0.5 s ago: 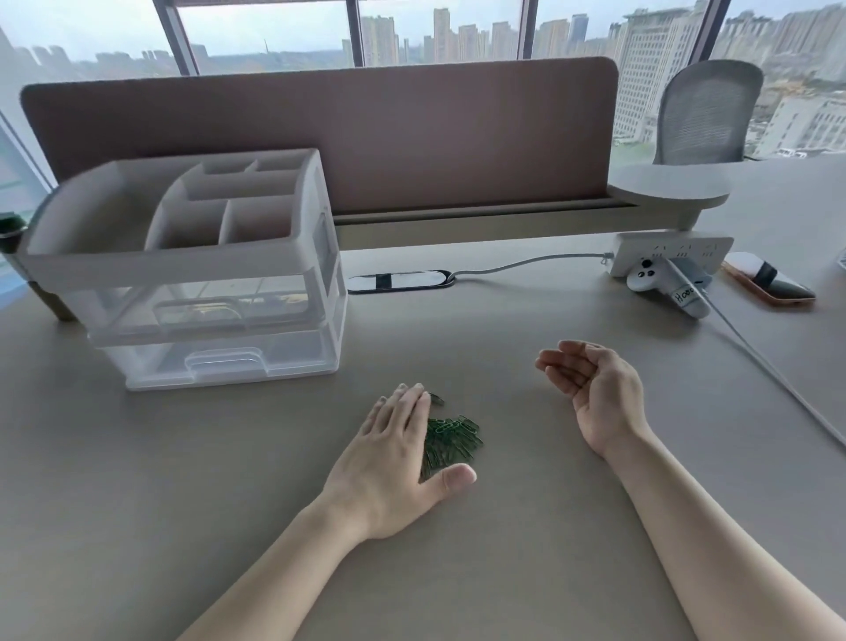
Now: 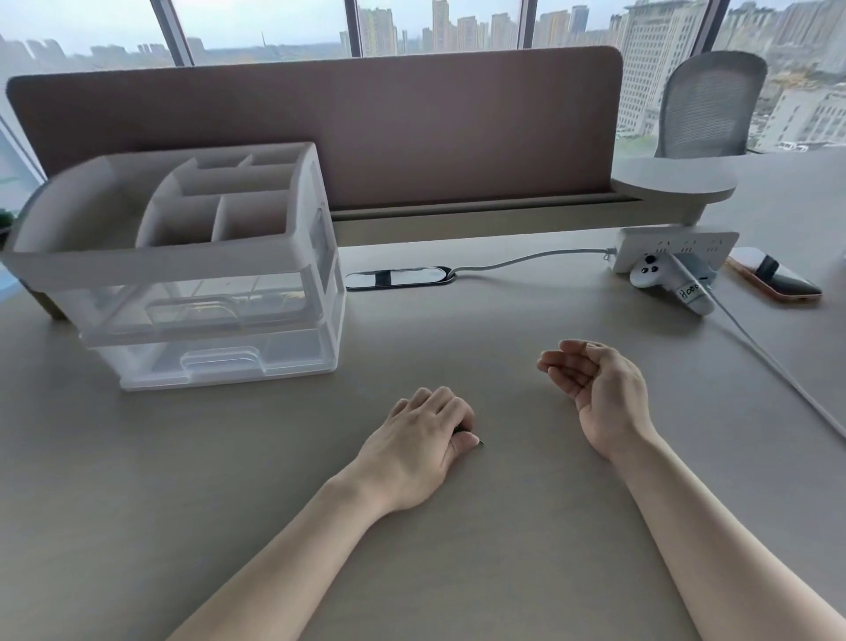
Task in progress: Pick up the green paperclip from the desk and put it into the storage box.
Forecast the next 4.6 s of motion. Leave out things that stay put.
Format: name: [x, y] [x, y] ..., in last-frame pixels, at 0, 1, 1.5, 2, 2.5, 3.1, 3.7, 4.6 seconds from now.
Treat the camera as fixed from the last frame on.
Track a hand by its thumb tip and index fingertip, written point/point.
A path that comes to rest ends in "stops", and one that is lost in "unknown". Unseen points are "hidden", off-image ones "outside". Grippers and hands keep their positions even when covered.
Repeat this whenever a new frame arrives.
large bunch of green paperclips: hidden hidden [301, 418] [282, 436] [290, 439] [310, 446] [314, 450] [310, 444]
small bunch of green paperclips: hidden [407, 472] [391, 475] [409, 456] [418, 462] [431, 470] [431, 470] hidden
left hand: [474, 429]/[466, 432] [356, 372]/[334, 387] [311, 388]/[305, 392] [290, 408]/[275, 416] [297, 420]/[281, 414] [318, 421]/[307, 396] [318, 442]/[305, 419] [314, 435]/[303, 412]
right hand: [586, 354]/[562, 349] [524, 378]/[503, 382] [393, 517]/[428, 407] [373, 467]/[393, 423] [394, 437]/[401, 443] [462, 401]/[454, 406] [432, 428]/[446, 447] [428, 438]/[453, 458]

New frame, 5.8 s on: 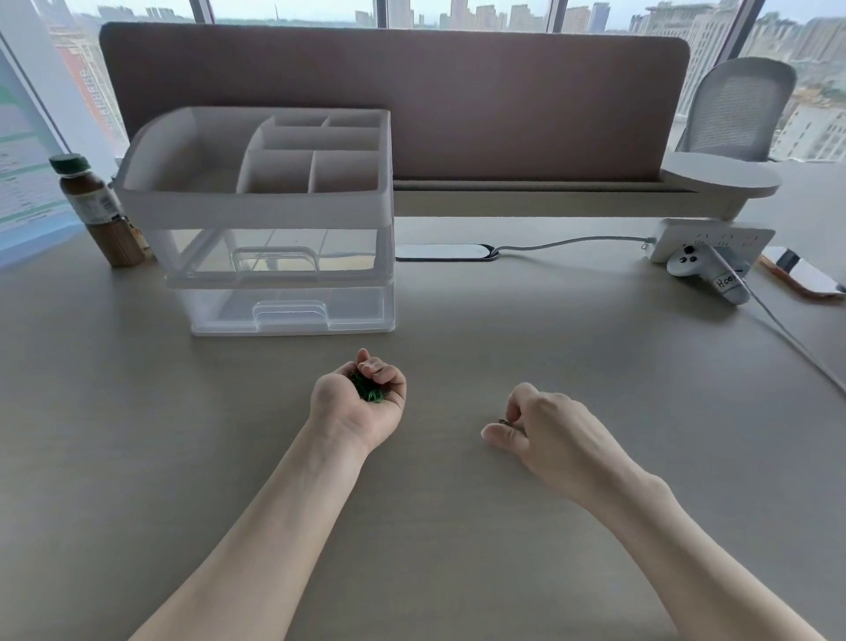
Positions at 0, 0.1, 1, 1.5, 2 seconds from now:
large bunch of green paperclips: [366, 386] [364, 386] [252, 354] [238, 266] [226, 186]
left hand: [375, 375]/[369, 355] [372, 372]/[366, 353] [233, 299]/[208, 299] [138, 87]/[139, 65] [123, 30]/[193, 75]
right hand: [485, 422]/[516, 425] [493, 414]/[521, 425] [365, 280]/[371, 306] [267, 44]/[241, 44] [289, 52]/[269, 54]

